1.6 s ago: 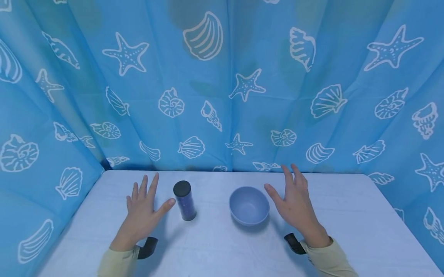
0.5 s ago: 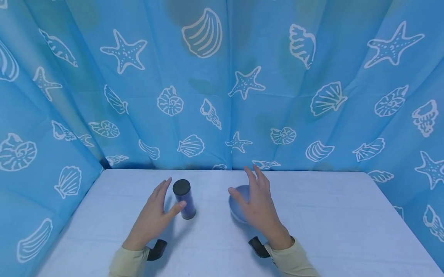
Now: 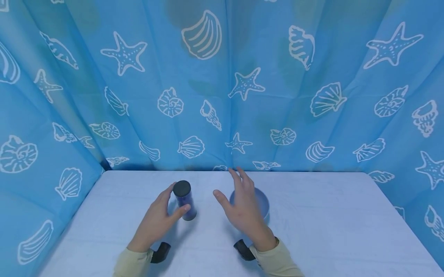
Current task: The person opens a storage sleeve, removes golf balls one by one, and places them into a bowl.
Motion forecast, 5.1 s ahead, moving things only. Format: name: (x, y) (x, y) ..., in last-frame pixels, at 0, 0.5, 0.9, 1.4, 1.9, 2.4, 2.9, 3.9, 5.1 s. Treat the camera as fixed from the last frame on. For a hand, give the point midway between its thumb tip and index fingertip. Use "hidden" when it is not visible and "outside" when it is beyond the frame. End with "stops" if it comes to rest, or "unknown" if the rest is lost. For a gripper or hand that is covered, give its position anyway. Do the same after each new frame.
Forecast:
black round cap: (182, 189) (182, 189) (181, 188) (182, 188) (187, 187) (192, 188) (196, 188) (206, 193) (208, 194)
blue golf ball: (184, 199) (184, 199) (184, 198) (184, 198) (186, 197) (189, 198) (191, 196) (195, 201) (195, 201)
left hand: (187, 191) (192, 195) (192, 198) (193, 197) (195, 196) (196, 196) (197, 197) (201, 199) (201, 200)
right hand: (226, 178) (214, 180) (209, 182) (207, 184) (204, 185) (205, 184) (206, 183) (205, 185) (207, 187)

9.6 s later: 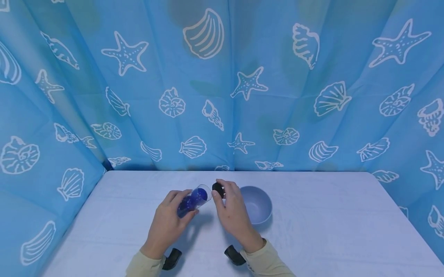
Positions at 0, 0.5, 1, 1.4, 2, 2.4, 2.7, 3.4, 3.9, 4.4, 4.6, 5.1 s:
black round cap: (218, 190) (217, 192) (212, 199) (206, 206) (206, 209) (207, 210) (208, 211) stops
right hand: (219, 183) (218, 185) (212, 193) (206, 200) (207, 203) (209, 205) (210, 206) (211, 207) (211, 209) (211, 210) (210, 208) (210, 203)

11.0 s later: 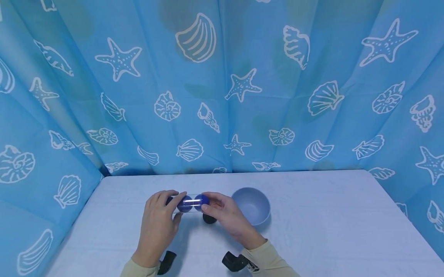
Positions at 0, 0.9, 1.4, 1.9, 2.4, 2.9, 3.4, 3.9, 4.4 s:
blue golf ball: (201, 202) (203, 201) (204, 199) (206, 198) (210, 196) (215, 194) (222, 194) (230, 192) (235, 192)
right hand: (206, 196) (207, 195) (209, 193) (211, 192) (214, 191) (219, 189) (226, 190) (234, 187) (238, 188)

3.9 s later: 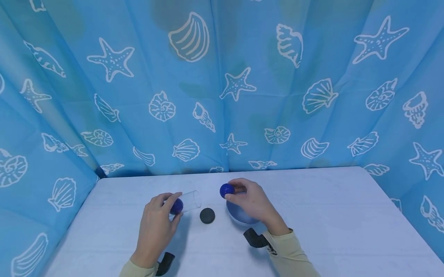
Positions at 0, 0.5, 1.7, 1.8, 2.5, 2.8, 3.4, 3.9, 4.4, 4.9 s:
blue golf ball: (227, 191) (232, 191) (237, 197) (237, 198) (239, 203) (239, 203) (240, 204) (242, 205) hidden hidden
right hand: (230, 187) (234, 187) (240, 193) (240, 194) (241, 199) (241, 200) (241, 200) (240, 199) (237, 193) (232, 188)

